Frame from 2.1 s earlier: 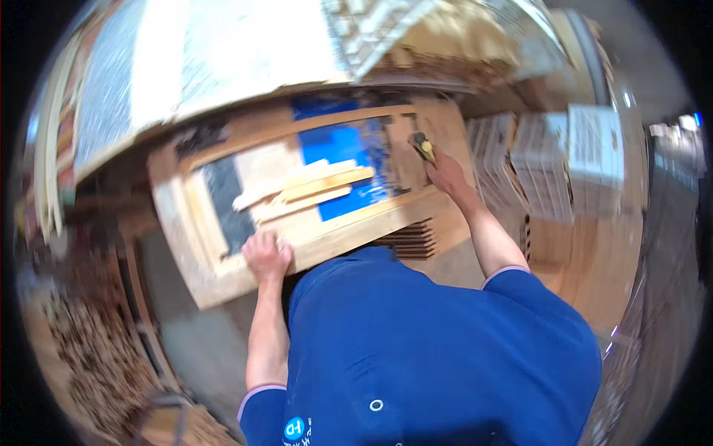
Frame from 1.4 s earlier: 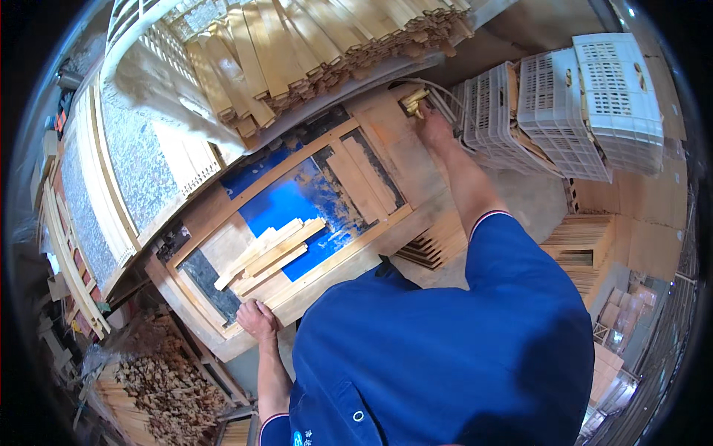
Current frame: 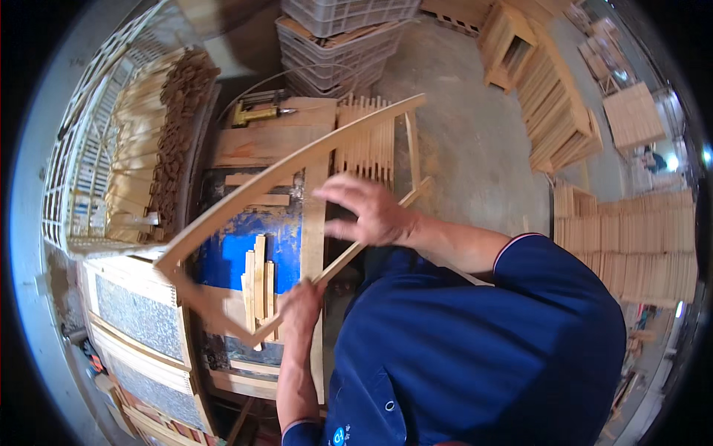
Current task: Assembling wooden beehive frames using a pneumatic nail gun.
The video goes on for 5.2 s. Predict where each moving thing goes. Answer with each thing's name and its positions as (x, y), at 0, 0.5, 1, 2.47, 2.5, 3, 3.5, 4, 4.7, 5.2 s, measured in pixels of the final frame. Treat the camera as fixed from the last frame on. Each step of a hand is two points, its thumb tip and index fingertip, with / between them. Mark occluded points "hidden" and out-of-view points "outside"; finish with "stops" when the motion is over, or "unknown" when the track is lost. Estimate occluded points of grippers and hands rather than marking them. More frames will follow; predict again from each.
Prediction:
wooden beehive frame: (301, 206) (416, 156) (393, 158) hidden hidden hidden hidden hidden hidden hidden
long wooden bar: hidden hidden hidden (133, 287) (128, 290) (276, 196) (309, 272) (319, 270) stops
long wooden bar: hidden hidden hidden hidden hidden hidden hidden hidden (139, 364) (260, 279)
left hand: (323, 283)/(310, 292) (432, 227)/(429, 214) (346, 289)/(337, 287) (151, 304)/(161, 299) (151, 303)/(161, 296) (275, 326)/(273, 325) (298, 339)/(291, 337) (186, 386)/(185, 388) (202, 398)/(206, 401) (255, 351)/(248, 357)
right hand: (327, 232)/(318, 189) (392, 151)/(401, 130) (389, 144)/(392, 146) (423, 203)/(423, 197) (420, 205)/(419, 198) (239, 303)/(218, 301) (295, 280)/(295, 271) (317, 271)/(297, 270) (242, 303)/(221, 299) (249, 285)/(229, 288)

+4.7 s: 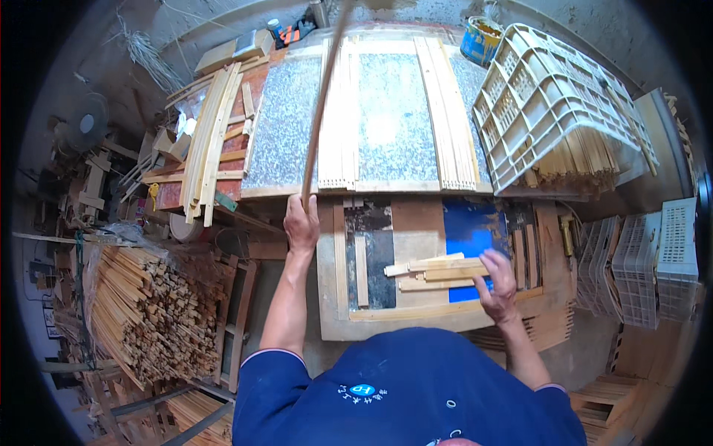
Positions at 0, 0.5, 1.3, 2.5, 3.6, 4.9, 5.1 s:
yellow pneumatic nail gun: (568, 235) (568, 235) (568, 235) (568, 235) (561, 227) (547, 225) (545, 221)
long wooden bar: (322, 100) (449, 264) (432, 211) (443, 212) stops
short wooden side bar: hidden hidden (419, 274) (349, 261) stops
short wooden side bar: hidden hidden (446, 283) (530, 254) stops
left hand: (313, 196)/(304, 198) (385, 266)/(377, 259) (417, 293)/(415, 278) (357, 273)/(349, 266) (438, 301)/(435, 294) (455, 298)/(440, 288) (455, 299)/(439, 290)
right hand: (477, 275)/(483, 257) (476, 272)/(473, 252) (443, 224)/(444, 209) (528, 281)/(534, 269) (559, 247)/(569, 233) (542, 231)/(548, 235) (540, 224)/(549, 231)

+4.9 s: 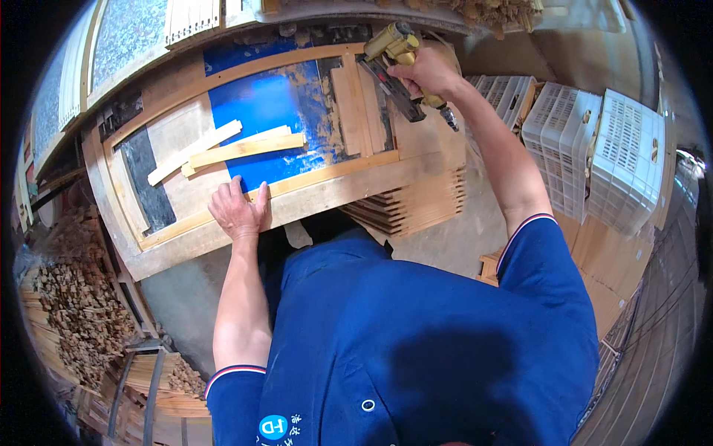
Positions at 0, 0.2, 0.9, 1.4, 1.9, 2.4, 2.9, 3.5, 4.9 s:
yellow pneumatic nail gun: (396, 61) (390, 55) (381, 51) (389, 153) (392, 176) (397, 170) (207, 143) (107, 132) (143, 252)
left hand: (263, 184)/(238, 177) (263, 186)/(238, 179) (263, 186)/(238, 180) (262, 184)/(238, 178) (261, 183)/(237, 177) (268, 178)/(246, 174) (226, 203)/(209, 193) (221, 208)/(209, 203) (241, 200)/(223, 178)
right hand: (388, 71)/(400, 76) (383, 61)/(401, 71) (383, 62)/(397, 67) (411, 161)/(403, 144) (418, 181)/(403, 166) (422, 176)/(409, 158) (234, 145)/(239, 128) (129, 127)/(139, 118) (171, 232)/(163, 224)

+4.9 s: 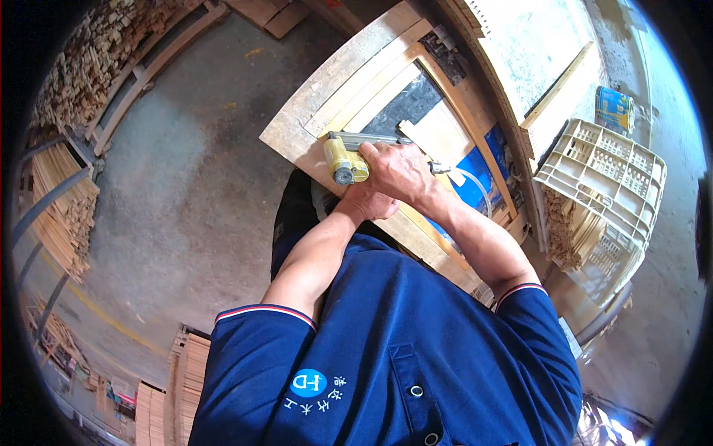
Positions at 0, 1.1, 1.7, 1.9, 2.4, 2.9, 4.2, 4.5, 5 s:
yellow pneumatic nail gun: (351, 156) (498, 246) (508, 252) stops
wooden beehive frame: hidden (440, 177) (440, 177) (433, 172) (449, 177) (449, 256) (396, 289) (399, 288) hidden
left hand: (397, 202)/(402, 176) (367, 181)/(369, 171) (364, 181)/(364, 174) (375, 184)/(373, 175) (388, 199)/(381, 180) (394, 262)/(398, 247) (325, 207)/(324, 192) (335, 229)/(327, 215) (496, 101)/(487, 81)
right hand: (368, 170)/(370, 155) (486, 253)/(498, 250) (492, 194)/(505, 187) (468, 160)/(481, 153) (500, 187)/(514, 183) (466, 313)/(486, 320) (394, 284)/(389, 281) (396, 282)/(393, 275) (394, 301)/(392, 300)

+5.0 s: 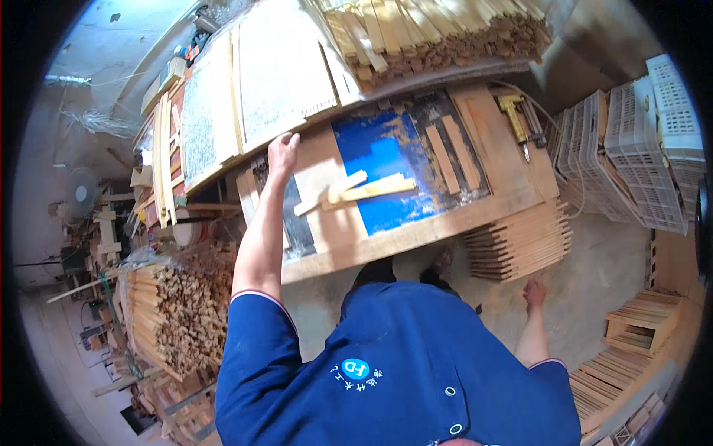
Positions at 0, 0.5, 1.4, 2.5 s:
long wooden bar: hidden (280, 62) (356, 226) (263, 224)
left hand: (297, 135)/(291, 134) (297, 85)/(299, 94) (299, 223)/(301, 216) (250, 179)/(245, 179)
right hand: (529, 279)/(528, 280) (492, 286)/(496, 283) (379, 222)/(389, 218) (295, 199)/(278, 177)

